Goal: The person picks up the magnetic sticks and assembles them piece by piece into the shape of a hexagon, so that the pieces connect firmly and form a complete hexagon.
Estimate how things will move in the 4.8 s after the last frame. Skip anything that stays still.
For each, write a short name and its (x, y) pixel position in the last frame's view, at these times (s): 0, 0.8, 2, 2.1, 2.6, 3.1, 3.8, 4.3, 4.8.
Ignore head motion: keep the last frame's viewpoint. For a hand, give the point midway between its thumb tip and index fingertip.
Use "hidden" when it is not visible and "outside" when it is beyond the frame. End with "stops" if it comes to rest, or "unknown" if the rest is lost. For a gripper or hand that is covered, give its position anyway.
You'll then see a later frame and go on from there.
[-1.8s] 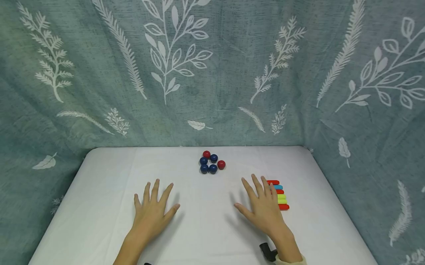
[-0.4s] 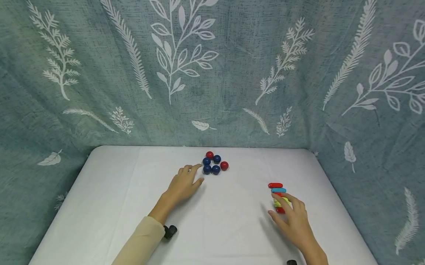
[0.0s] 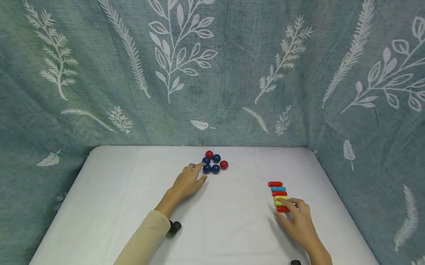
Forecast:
dark blue magnetic ball: (207, 169) (207, 169) (205, 170) (204, 171) (196, 179) (182, 195) (180, 202) stops
red magnetic stick: (284, 209) (284, 209) (285, 212) (285, 212) (270, 209) (242, 204) (213, 203) (200, 203) (194, 204)
left hand: (211, 168) (213, 167) (211, 168) (210, 169) (202, 177) (190, 191) (187, 197) stops
right hand: (280, 204) (286, 206) (288, 209) (288, 209) (272, 205) (246, 201) (219, 197) (205, 198) (200, 200)

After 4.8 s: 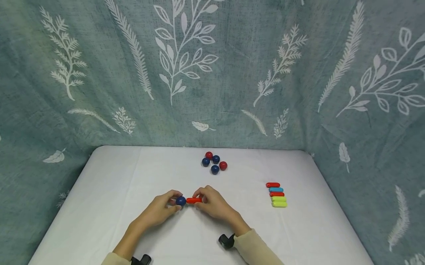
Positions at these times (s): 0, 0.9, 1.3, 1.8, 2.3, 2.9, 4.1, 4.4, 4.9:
right hand: (200, 199) (195, 199) (194, 199) (195, 198) (212, 185) (229, 166) stops

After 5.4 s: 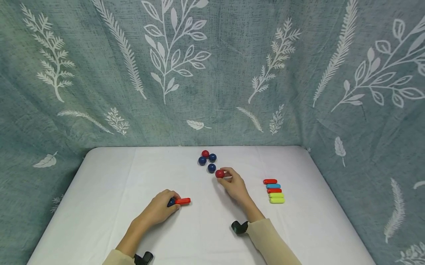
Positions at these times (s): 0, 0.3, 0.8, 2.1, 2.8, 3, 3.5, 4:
red magnetic ball: (220, 174) (215, 180) (208, 187) (194, 198) stops
right hand: (223, 172) (219, 178) (212, 186) (200, 198) (199, 198) (199, 198) (212, 198) (239, 199)

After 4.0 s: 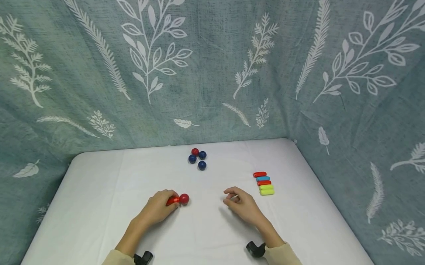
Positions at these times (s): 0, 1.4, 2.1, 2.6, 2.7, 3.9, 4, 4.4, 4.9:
yellow magnetic stick: (267, 192) (267, 192) (266, 193) (267, 194) (267, 194) (245, 192) (238, 191) (224, 190) (208, 190)
right hand: (229, 194) (269, 188) (270, 191) (271, 191) (271, 191) (250, 191) (243, 190) (229, 188) (214, 188)

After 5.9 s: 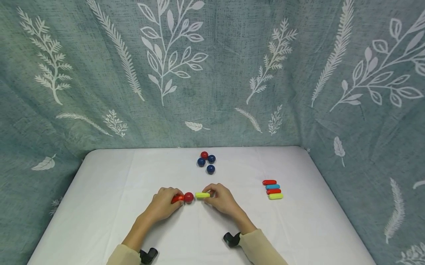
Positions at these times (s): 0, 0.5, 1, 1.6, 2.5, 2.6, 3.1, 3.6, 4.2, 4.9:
yellow magnetic stick: (203, 195) (201, 196) (199, 195) (194, 193) stops
right hand: (209, 193) (207, 194) (205, 193) (200, 191) (206, 185) (209, 182) (217, 173) (218, 167) stops

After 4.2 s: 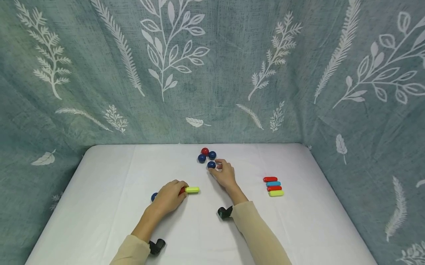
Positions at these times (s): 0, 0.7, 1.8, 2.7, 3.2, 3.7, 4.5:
dark blue magnetic ball: (211, 166) (211, 165) (212, 169) (206, 183) (203, 187) stops
right hand: (217, 163) (216, 164) (217, 166) (210, 180) (207, 184) stops

